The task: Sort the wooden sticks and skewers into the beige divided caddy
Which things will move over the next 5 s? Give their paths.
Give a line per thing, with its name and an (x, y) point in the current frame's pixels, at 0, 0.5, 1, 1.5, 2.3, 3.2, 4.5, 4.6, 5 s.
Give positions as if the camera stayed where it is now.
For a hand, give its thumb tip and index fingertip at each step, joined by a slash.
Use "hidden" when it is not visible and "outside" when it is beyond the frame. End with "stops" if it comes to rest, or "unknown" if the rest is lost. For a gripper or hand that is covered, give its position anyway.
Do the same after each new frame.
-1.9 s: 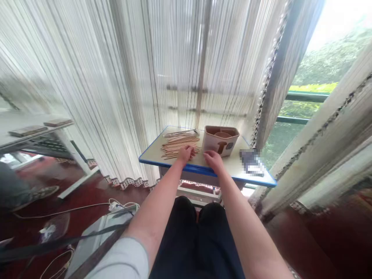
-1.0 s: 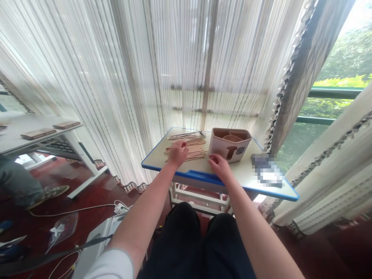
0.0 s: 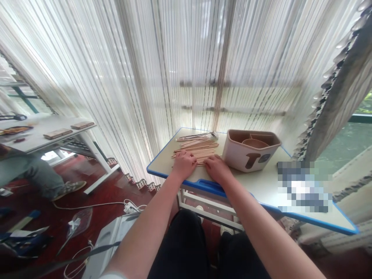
light wooden stick: hidden hidden (189, 159) (202, 145) (246, 124) (245, 135) stops
left hand: (196, 162)/(195, 163) (184, 149)/(176, 145) (179, 147)/(178, 146) (199, 131)/(198, 131) (259, 101)/(257, 102) (252, 127)/(251, 128) (232, 125)/(230, 123) (219, 128)/(217, 126) (200, 157)/(200, 154)
right hand: (205, 164)/(202, 165) (206, 159)/(203, 158) (206, 159)/(202, 159) (211, 157)/(206, 153) (246, 134)/(242, 135) (245, 139)/(241, 141) (248, 139)/(247, 136) (255, 140)/(255, 133) (215, 168)/(211, 159)

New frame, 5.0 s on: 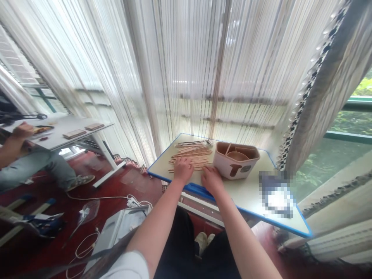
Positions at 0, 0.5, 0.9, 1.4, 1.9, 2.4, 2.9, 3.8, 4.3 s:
light wooden stick: hidden hidden (200, 168) (203, 171) (207, 171) (205, 169) (200, 165) (228, 141) (228, 144)
left hand: (192, 164)/(192, 161) (196, 170)/(196, 170) (196, 172)/(196, 172) (196, 172)/(196, 170) (195, 169)/(196, 170) (193, 168)/(194, 169) (193, 168)/(195, 167) (227, 146)/(227, 148) (228, 148)/(228, 151)
right hand: (204, 174)/(201, 166) (204, 175)/(202, 170) (204, 174)/(203, 174) (213, 169)/(212, 167) (219, 169)/(221, 167) (215, 172)/(216, 171) (207, 168)/(207, 167) (231, 131)/(230, 131) (234, 135)/(232, 137)

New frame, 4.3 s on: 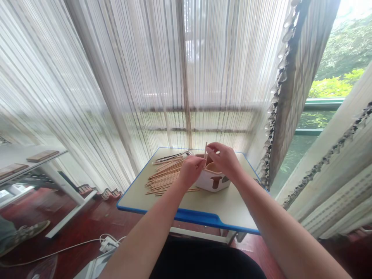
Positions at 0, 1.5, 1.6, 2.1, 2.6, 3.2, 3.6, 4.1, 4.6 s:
light wooden stick: (206, 155) (207, 164) (207, 164) (207, 165) (211, 164) stops
left hand: (205, 161)/(206, 164) (207, 166)/(208, 167) (206, 165)/(208, 167) (207, 167)/(209, 166) (198, 171)/(196, 161) (179, 193)/(180, 191) (179, 194)/(180, 193) (179, 194)/(180, 192) (177, 191)/(180, 189)
right hand: (208, 149)/(207, 150) (211, 157)/(206, 157) (212, 158)/(206, 158) (211, 162)/(208, 160) (213, 162)/(215, 152) (190, 197)/(188, 189) (194, 195)/(193, 191) (196, 193)/(194, 191) (202, 192)/(202, 187)

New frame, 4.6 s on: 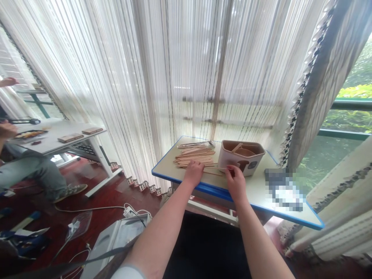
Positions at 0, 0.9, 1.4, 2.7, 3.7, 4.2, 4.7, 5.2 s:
light wooden stick: (214, 167) (211, 153) (245, 128) (243, 140) (238, 145) stops
left hand: (203, 168)/(205, 168) (208, 164)/(210, 161) (236, 141)/(237, 139) (239, 145)/(241, 144) (238, 146)/(239, 146) (239, 149)/(240, 148) (234, 150)/(234, 142) (194, 164)/(195, 161)
right hand: (228, 170)/(227, 167) (218, 139)/(215, 137) (260, 114)/(257, 107) (254, 131)/(250, 129) (245, 143)/(242, 143) (241, 146)/(239, 144) (248, 146)/(251, 135) (213, 175)/(212, 170)

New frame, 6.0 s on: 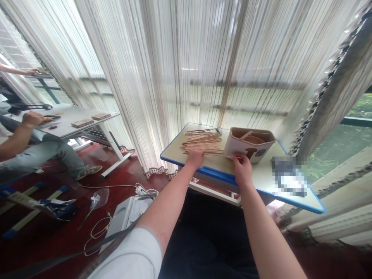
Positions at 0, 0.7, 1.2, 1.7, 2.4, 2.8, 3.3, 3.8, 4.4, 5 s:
light wooden stick: (219, 156) (220, 154) (222, 153) (224, 154) (251, 118) (242, 130) (236, 135) (238, 135) (240, 137) (244, 134)
left hand: (204, 154)/(206, 153) (204, 154)/(206, 154) (204, 153)/(206, 154) (206, 154)/(207, 155) (243, 127)/(245, 124) (234, 141)/(234, 130) (238, 143)/(238, 134) (239, 143)/(239, 133) (242, 144)/(240, 136) (209, 138)/(208, 133)
right hand: (234, 156)/(236, 156) (241, 156)/(243, 154) (243, 156)/(241, 153) (246, 154)/(244, 151) (269, 99)/(268, 96) (254, 118)/(251, 118) (245, 128)/(242, 129) (246, 125)/(244, 127) (252, 125)/(246, 129) (234, 140)/(239, 135)

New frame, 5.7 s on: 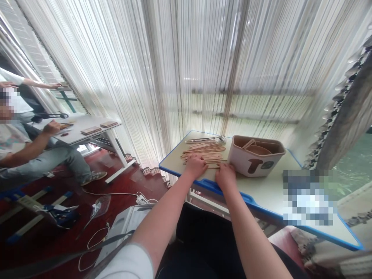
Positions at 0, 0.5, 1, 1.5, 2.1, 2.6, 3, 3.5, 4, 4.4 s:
light wooden stick: (213, 167) (213, 166) (220, 154) (251, 118) (249, 133) (246, 140) (249, 144) (250, 146) (254, 142) (252, 142)
left hand: (208, 166)/(206, 166) (208, 167)/(207, 166) (215, 161)/(218, 158) (242, 138)/(245, 135) (246, 141)/(246, 138) (243, 144)/(245, 142) (247, 145)/(247, 145) stops
right hand: (220, 169)/(218, 164) (222, 167)/(219, 168) (229, 147)/(229, 146) (266, 94)/(262, 92) (257, 121)/(252, 120) (252, 133)/(248, 132) (256, 137)/(251, 137) (259, 136)/(253, 136) (262, 137)/(259, 136) (261, 135)/(257, 134)

